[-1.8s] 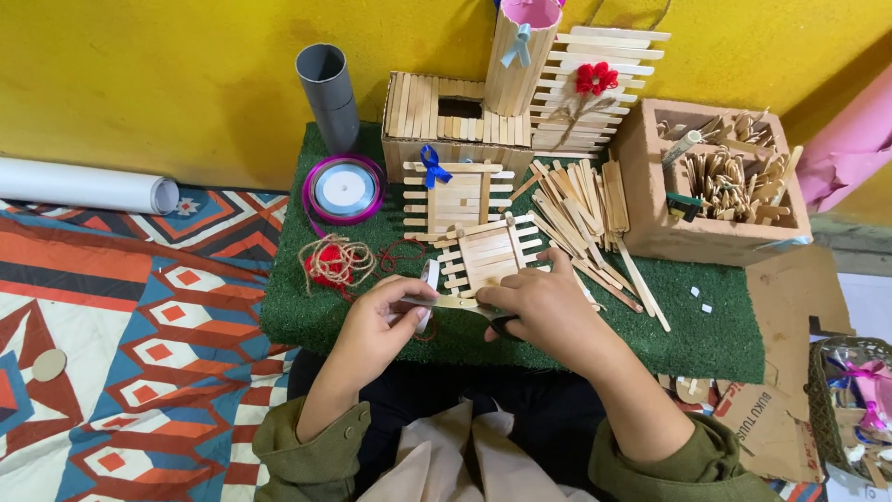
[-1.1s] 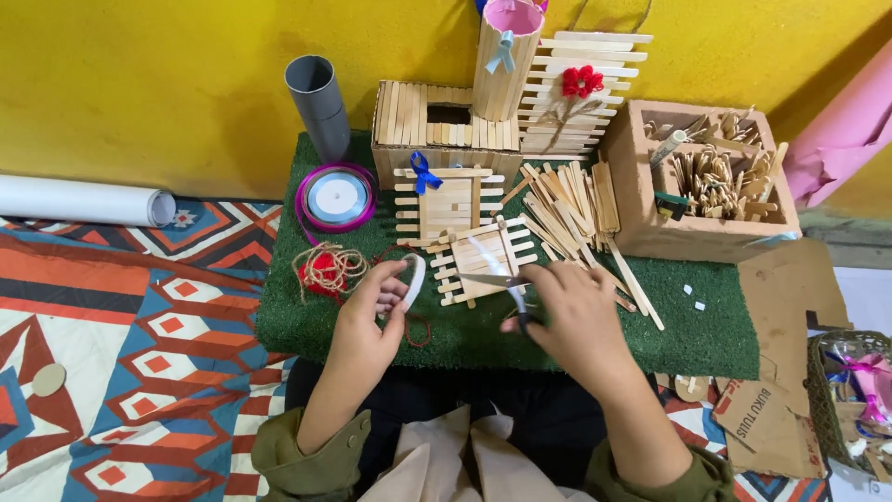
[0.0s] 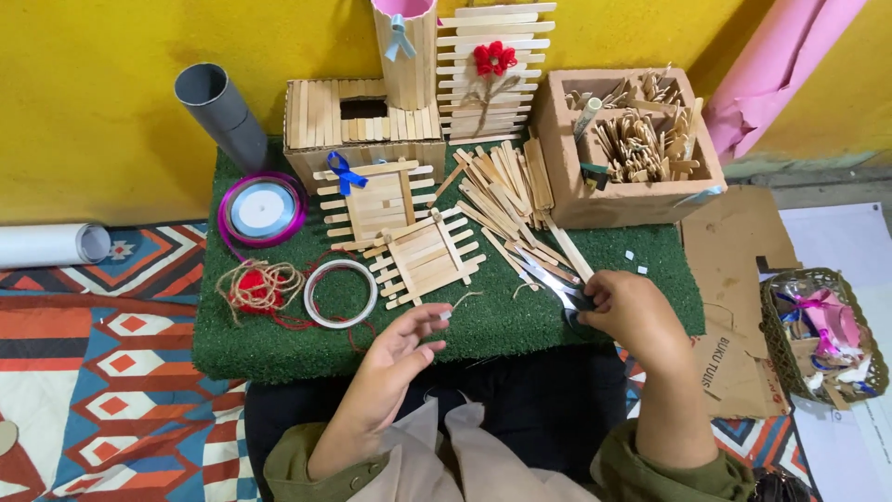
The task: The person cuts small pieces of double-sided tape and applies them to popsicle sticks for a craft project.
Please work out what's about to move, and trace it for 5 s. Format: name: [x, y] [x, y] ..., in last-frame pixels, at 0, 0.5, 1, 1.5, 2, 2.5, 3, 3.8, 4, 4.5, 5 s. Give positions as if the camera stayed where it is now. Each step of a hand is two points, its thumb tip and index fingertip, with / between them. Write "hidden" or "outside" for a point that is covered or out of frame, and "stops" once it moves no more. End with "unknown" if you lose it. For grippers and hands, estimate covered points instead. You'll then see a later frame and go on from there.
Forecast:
small white tape piece: [445, 315] [471, 314] [474, 303] [478, 292] [498, 289] [489, 310] [486, 322] [493, 341] hidden hidden hidden
short jute twine piece: [467, 296] [467, 296] [463, 301] [462, 308] [469, 323] [462, 322] [463, 329] hidden hidden hidden hidden
left hand: [429, 362]/[447, 312] [457, 371]/[473, 317] [456, 314]/[451, 303] [458, 316]/[461, 314] [466, 328]/[467, 315] [457, 330]/[458, 320] [457, 339]/[458, 326] [460, 361]/[467, 355] [462, 366]/[465, 364] [468, 339]/[473, 335] [466, 363]/[472, 362]
right hand: [585, 325]/[586, 299] [477, 325]/[478, 327] [485, 302]/[476, 290] [475, 312]/[479, 290] [480, 323]/[501, 291] [470, 339]/[494, 310] [471, 341]/[484, 321] [473, 358]/[497, 351] [472, 365]/[500, 353] [481, 345]/[524, 342] [474, 352]/[504, 347]

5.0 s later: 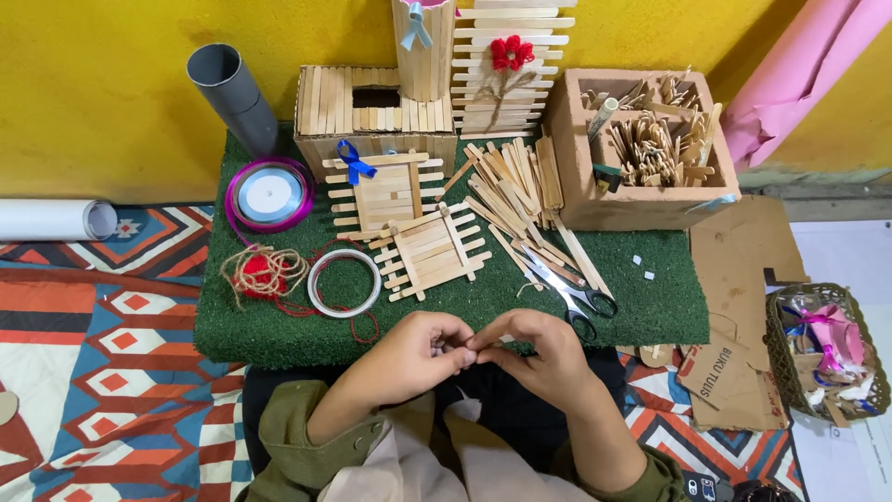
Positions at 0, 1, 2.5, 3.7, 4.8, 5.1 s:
small white tape piece: hidden [527, 324] [536, 310] [529, 324] [526, 310] [513, 306]
short jute twine piece: hidden hidden hidden hidden [467, 303] [451, 296]
left hand: [469, 357]/[475, 357] [474, 340]/[483, 337] [475, 332]/[473, 325] [474, 329]/[474, 323] [465, 316]/[469, 317] [446, 305]/[452, 299]
right hand: [477, 346]/[509, 342] [492, 342]/[533, 327] [489, 328]/[530, 315] [485, 339]/[527, 325] [475, 319]/[519, 313] [462, 327]/[506, 309]

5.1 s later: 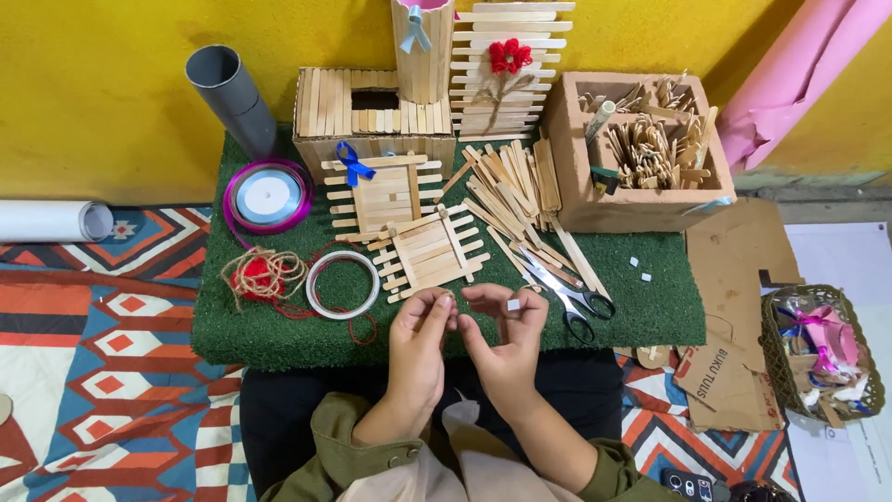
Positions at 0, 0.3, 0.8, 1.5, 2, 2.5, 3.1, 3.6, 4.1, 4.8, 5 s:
small white tape piece: [513, 304] [495, 323] [506, 312] [520, 296] [523, 297] [511, 302] [462, 317] hidden hidden hidden [471, 310]
short jute twine piece: [450, 294] [459, 298] [462, 303] [465, 320] [469, 323] [463, 317] [458, 315] hidden hidden [462, 318] [466, 318]
left hand: [446, 303]/[452, 297] [453, 309]/[461, 301] [461, 310]/[460, 309] [465, 326]/[465, 318] [467, 322]/[465, 320] [458, 324]/[457, 320] [452, 314]/[452, 316] [462, 314]/[469, 324] [464, 320]/[468, 330] [455, 322]/[470, 322] [458, 329]/[472, 324]
right hand: [462, 325]/[506, 307] [456, 320]/[490, 307] [465, 307]/[502, 323] [475, 319]/[520, 301] [475, 326]/[519, 299] [473, 331]/[511, 306] [463, 318]/[461, 323] [468, 321]/[468, 329] [468, 329]/[475, 340] [471, 327]/[472, 317] [473, 325]/[475, 313]

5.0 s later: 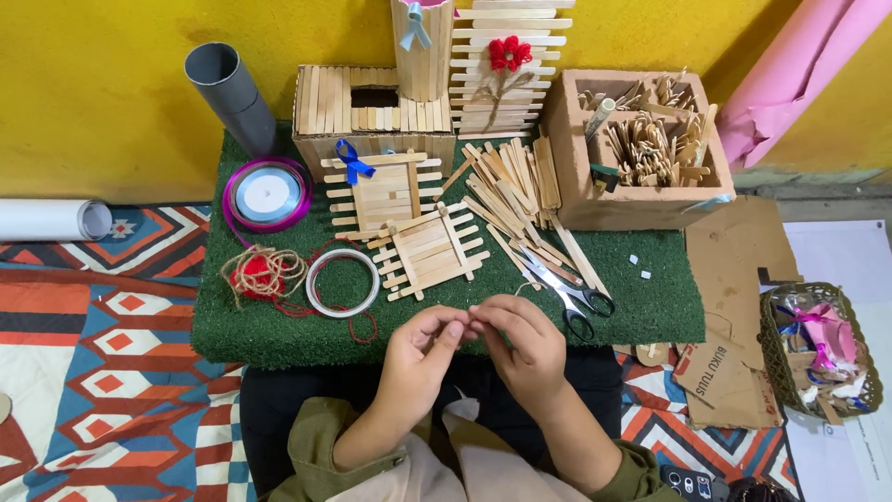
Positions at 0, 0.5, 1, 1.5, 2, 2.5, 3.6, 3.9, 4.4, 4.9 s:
small white tape piece: [472, 308] hidden hidden hidden [476, 326] stops
short jute twine piece: [468, 317] [477, 319] [471, 321] [470, 323] [474, 329] stops
left hand: [460, 328]/[474, 322] [469, 333]/[468, 314] [466, 330]/[469, 319] [462, 324]/[458, 310] [471, 330]/[478, 332] [475, 343]/[475, 336] stops
right hand: [475, 324]/[477, 311] [489, 317]/[477, 315] [479, 326]/[470, 319] [496, 320]/[482, 297] [485, 335]/[487, 329] [485, 337]/[491, 328] [484, 341]/[485, 326] stops

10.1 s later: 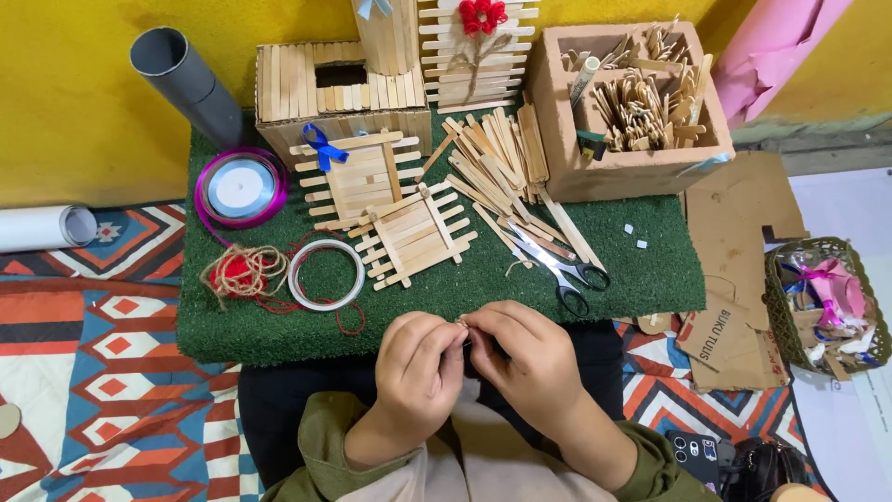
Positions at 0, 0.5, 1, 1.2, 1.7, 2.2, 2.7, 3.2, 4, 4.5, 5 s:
small white tape piece: [461, 323] [467, 324] [477, 324] [481, 323] [472, 327] [464, 323] [461, 312] hidden hidden [470, 303] [461, 295]
short jute twine piece: [461, 325] [467, 326] [476, 325] [480, 325] [472, 328] [464, 325] [459, 314] hidden hidden [470, 306] [461, 297]
left hand: [464, 333]/[463, 328] [465, 333]/[463, 326] [463, 335]/[464, 332] [457, 331]/[457, 310] [466, 337]/[465, 328] [456, 331]/[458, 327] [460, 324]/[460, 319] [459, 332]/[462, 316] [460, 333]/[460, 321] [464, 313]/[467, 304] [455, 298]/[461, 294]
right hand: [472, 337]/[470, 317] [476, 336]/[473, 323] [475, 342]/[479, 333] [485, 334]/[489, 330] [480, 332]/[480, 328] [472, 333]/[475, 311] [466, 326]/[471, 318] [470, 333]/[468, 320] [470, 332]/[470, 327] [477, 310]/[482, 300] [470, 291]/[463, 289]

